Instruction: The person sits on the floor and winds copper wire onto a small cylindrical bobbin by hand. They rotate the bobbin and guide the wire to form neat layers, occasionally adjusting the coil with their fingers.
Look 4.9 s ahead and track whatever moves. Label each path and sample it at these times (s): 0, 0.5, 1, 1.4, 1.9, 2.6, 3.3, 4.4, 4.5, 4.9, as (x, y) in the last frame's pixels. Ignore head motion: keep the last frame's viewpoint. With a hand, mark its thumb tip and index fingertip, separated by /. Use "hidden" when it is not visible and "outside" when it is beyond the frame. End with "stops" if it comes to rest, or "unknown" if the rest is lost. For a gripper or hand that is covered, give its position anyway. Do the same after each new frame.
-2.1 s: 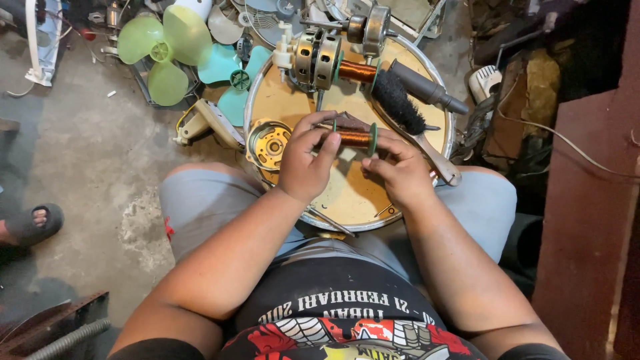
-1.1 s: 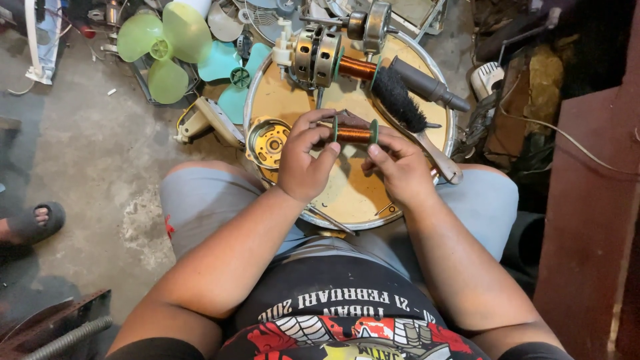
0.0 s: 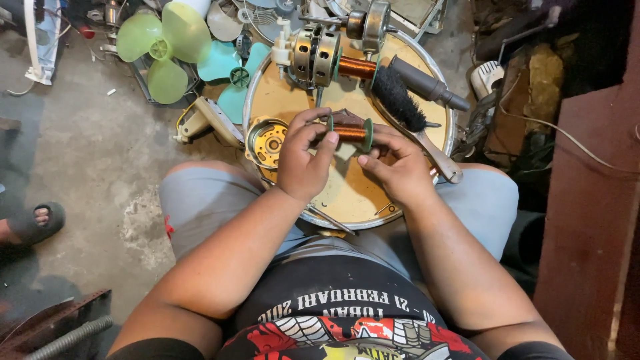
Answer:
small green bobbin wound with copper wire: (349, 132) (354, 133) (355, 131) (357, 134) (352, 132) (354, 133) (357, 139) (352, 140) (352, 140) (345, 154)
left hand: (331, 134)/(332, 138) (333, 144)/(331, 138) (337, 140)/(334, 136) (341, 141)/(338, 139) (339, 135)/(338, 139) (335, 138)/(338, 136) (341, 140)/(326, 128) (343, 145)/(344, 126) (345, 143)/(342, 120) (338, 147)/(338, 140)
right hand: (358, 158)/(365, 136) (371, 146)/(366, 140) (365, 146)/(364, 139) (364, 153)/(368, 144) (361, 159)/(367, 138) (363, 156)/(366, 142) (366, 163)/(385, 129) (369, 155)/(376, 129) (363, 163)/(376, 127) (360, 157)/(361, 132)

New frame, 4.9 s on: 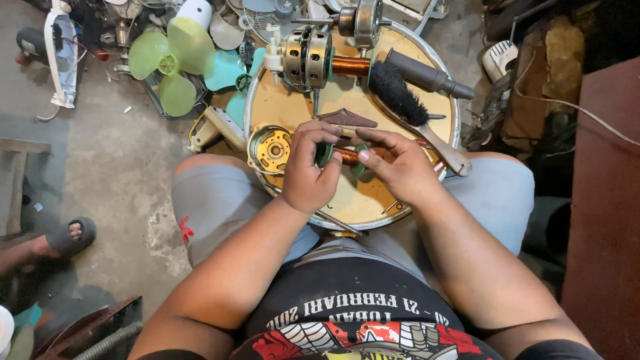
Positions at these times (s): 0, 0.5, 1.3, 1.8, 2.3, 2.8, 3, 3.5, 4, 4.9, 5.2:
small green bobbin wound with copper wire: (343, 156) (346, 149) stops
left hand: (334, 150)/(334, 143) (335, 136)/(334, 128) (338, 140)/(338, 127) (341, 139)/(339, 130) (339, 138)/(336, 127) (344, 140)/(339, 128) (343, 139)/(337, 127) (346, 141)/(340, 128) (340, 136)/(338, 126) (343, 140)/(338, 129) (345, 140)/(339, 129)
right hand: (359, 158)/(359, 132) (357, 173)/(376, 147) (365, 168)/(373, 135) (361, 168)/(370, 135) (362, 171)/(373, 132) (361, 169)/(370, 140) (368, 156)/(371, 127) (366, 162)/(373, 129) (359, 169)/(367, 133) (365, 166)/(370, 123) (358, 169)/(366, 131)

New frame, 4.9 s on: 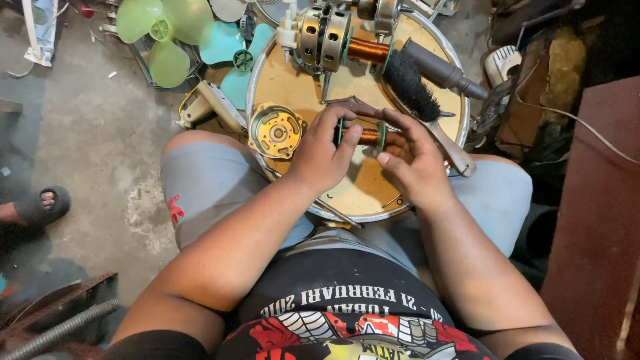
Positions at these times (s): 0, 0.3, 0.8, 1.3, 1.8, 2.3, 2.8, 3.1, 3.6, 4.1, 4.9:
small green bobbin wound with copper wire: (362, 135) (361, 136) (362, 137) (359, 135) (360, 136) (362, 136) (366, 136) (371, 136) (374, 134) (381, 134) (381, 136)
left hand: (356, 128)/(350, 117) (357, 129)/(351, 116) (357, 127)/(353, 116) (354, 124)/(350, 115) (357, 128)/(349, 117) (358, 140)/(354, 116) (360, 141)/(357, 117) (364, 143)/(360, 113) (364, 142)/(362, 112) (369, 146)/(364, 112) (371, 151)/(367, 123)
right hand: (375, 157)/(384, 113) (368, 160)/(380, 121) (379, 147)/(384, 114) (363, 163)/(381, 121) (367, 160)/(386, 115) (367, 159)/(387, 122) (374, 158)/(397, 121) (376, 154)/(389, 128) (380, 152)/(395, 121) (387, 155)/(406, 113) (400, 140)/(391, 136)

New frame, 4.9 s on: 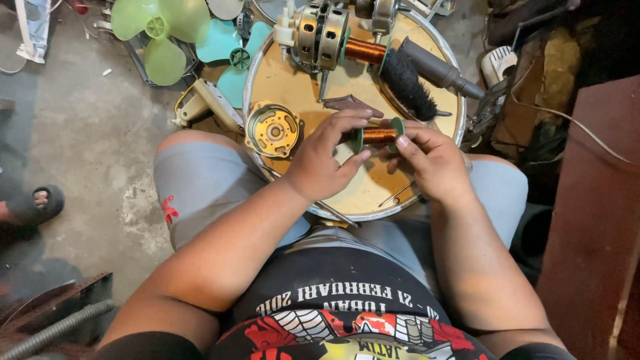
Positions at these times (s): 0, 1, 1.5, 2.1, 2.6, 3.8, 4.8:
small green bobbin wound with copper wire: (379, 135) (438, 112) (395, 125) (409, 146) (405, 117) (378, 160) (380, 156)
left hand: (369, 151)/(366, 122) (390, 144)/(386, 122) (368, 134)/(367, 131) (375, 128)/(380, 121) (374, 133)/(378, 128) (362, 178)/(365, 142) (361, 168)/(366, 135)
right hand: (399, 140)/(389, 135) (435, 142)/(451, 116) (398, 143)/(417, 128) (421, 176)/(421, 148) (408, 136)/(431, 121) (390, 178)/(394, 161) (386, 184)/(391, 160)

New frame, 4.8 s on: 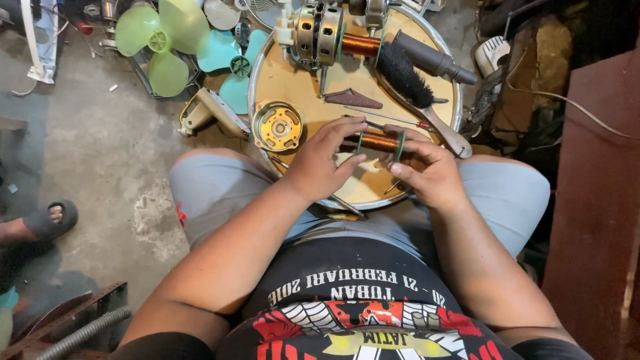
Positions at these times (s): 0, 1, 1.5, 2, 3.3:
left hand: (363, 156)/(365, 123) (359, 159)/(359, 129) (364, 156)/(360, 139) (364, 157)/(362, 139) (359, 152)/(358, 135)
right hand: (387, 169)/(391, 146) (386, 169)/(387, 146) (394, 165)/(389, 149) (400, 155)/(388, 147) (393, 153)/(389, 143)

